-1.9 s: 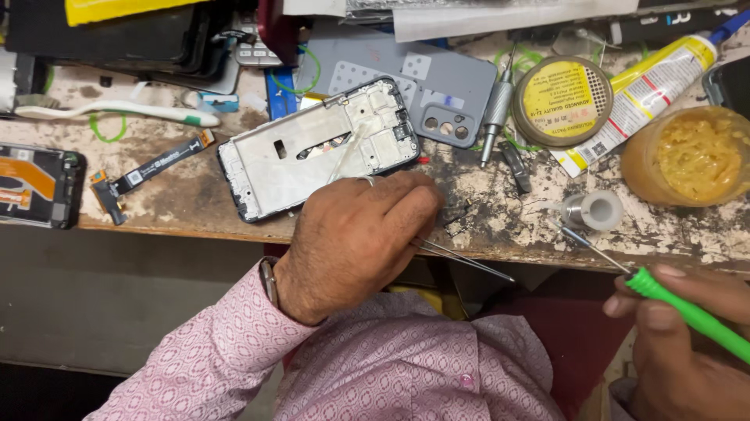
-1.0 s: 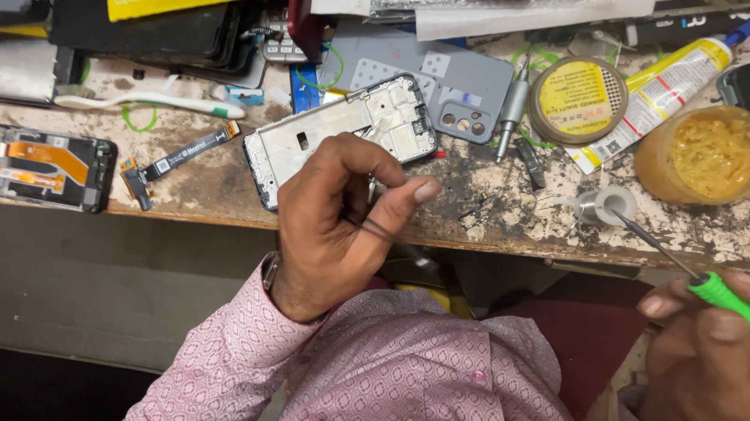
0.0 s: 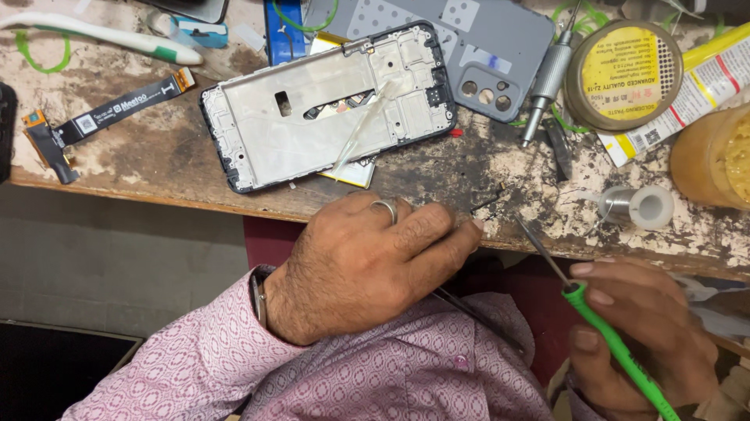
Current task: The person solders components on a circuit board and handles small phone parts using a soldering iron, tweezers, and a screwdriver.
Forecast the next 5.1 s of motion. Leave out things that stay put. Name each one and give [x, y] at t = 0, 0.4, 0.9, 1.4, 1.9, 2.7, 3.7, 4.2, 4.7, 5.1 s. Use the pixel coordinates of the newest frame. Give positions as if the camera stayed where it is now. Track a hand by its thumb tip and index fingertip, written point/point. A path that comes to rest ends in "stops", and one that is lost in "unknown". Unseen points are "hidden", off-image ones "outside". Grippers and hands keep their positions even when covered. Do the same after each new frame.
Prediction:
green-handled soldering iron: [580, 301] [573, 300] [569, 287] [590, 287] [677, 299] [700, 336] [674, 283] [622, 300] [571, 295] [567, 298]
black tweezers: [466, 309] [457, 275] [491, 257] [520, 222] [516, 296] outside [527, 393] [421, 160] [429, 141] [431, 137]
small thin black flex cable: [485, 203] [492, 196] [493, 196] hidden hidden [545, 299] [558, 293] [511, 196] [514, 189] [513, 190]
left hand: [445, 256]/[469, 226] [465, 241]/[476, 200] [477, 230]/[468, 209] [485, 216]/[493, 184] [526, 235]/[526, 217] [513, 289]/[528, 398] [525, 304]/[548, 289] [490, 227]/[464, 174] [491, 218]/[457, 178] [486, 218]/[452, 175]
right hand: [576, 316]/[602, 292] [569, 316]/[598, 294] [551, 298]/[585, 287] [573, 303]/[612, 291] [630, 313]/[652, 303] [546, 307]/[668, 338] [553, 297]/[677, 301] [624, 362]/[621, 295] [563, 339]/[614, 292] [557, 338]/[603, 297]

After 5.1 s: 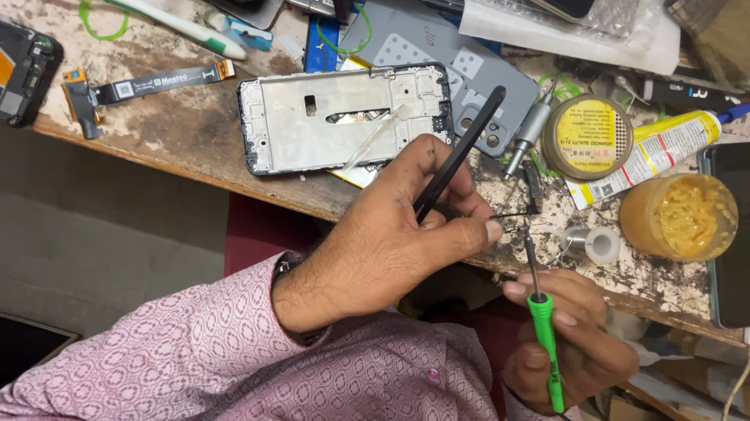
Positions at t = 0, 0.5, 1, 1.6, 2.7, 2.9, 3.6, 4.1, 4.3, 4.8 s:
green-handled soldering iron: [541, 312] [551, 310] [567, 314] [570, 323] [539, 302] [535, 298] stops
black tweezers: [454, 161] [450, 161] [497, 215] [494, 223] [444, 287] [446, 284] stops
small thin black flex cable: [511, 215] [502, 214] hidden hidden [470, 200] stops
left hand: [489, 232]/[464, 196] [478, 234]/[457, 196] [462, 237]/[461, 186] [459, 238]/[465, 192] [429, 254]/[458, 219] [426, 251]/[456, 215] stops
right hand: [531, 345]/[570, 314] [534, 329]/[574, 311] [560, 330]/[595, 328] [559, 340]/[599, 330] [540, 307]/[562, 293] [536, 301]/[557, 288] [536, 297]/[554, 284] stops

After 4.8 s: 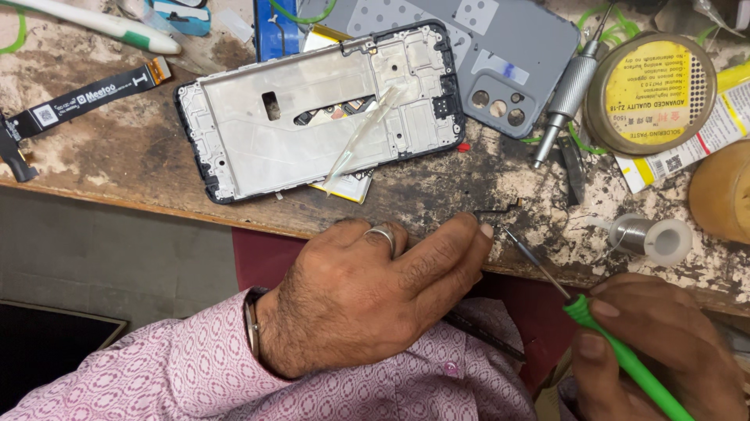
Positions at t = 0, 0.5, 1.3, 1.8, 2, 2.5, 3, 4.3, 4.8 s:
green-handled soldering iron: [582, 313] [580, 313] [581, 311] [582, 312] [585, 311] [604, 327] [591, 317] stops
right hand: [583, 315]/[612, 304] [581, 314]/[608, 304] [579, 313]/[607, 301] [583, 314]/[610, 301] [587, 314]/[613, 302] [603, 328]/[630, 321] [593, 323]/[614, 312] stops

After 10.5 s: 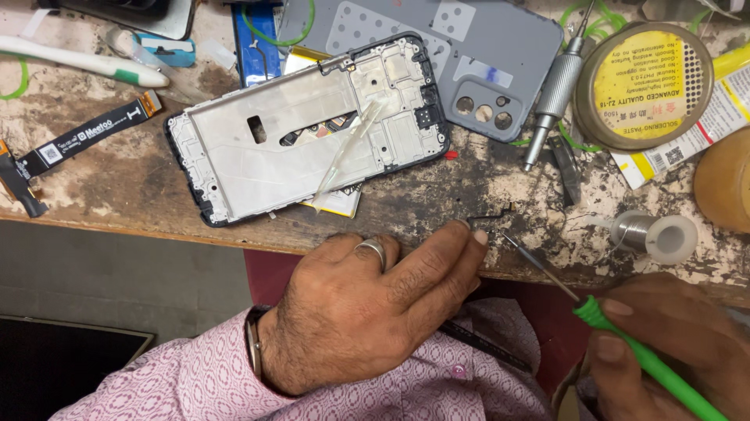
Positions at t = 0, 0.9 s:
left hand: [443, 290]/[478, 242] [464, 284]/[480, 247]
right hand: [602, 319]/[631, 303] [584, 340]/[615, 330]

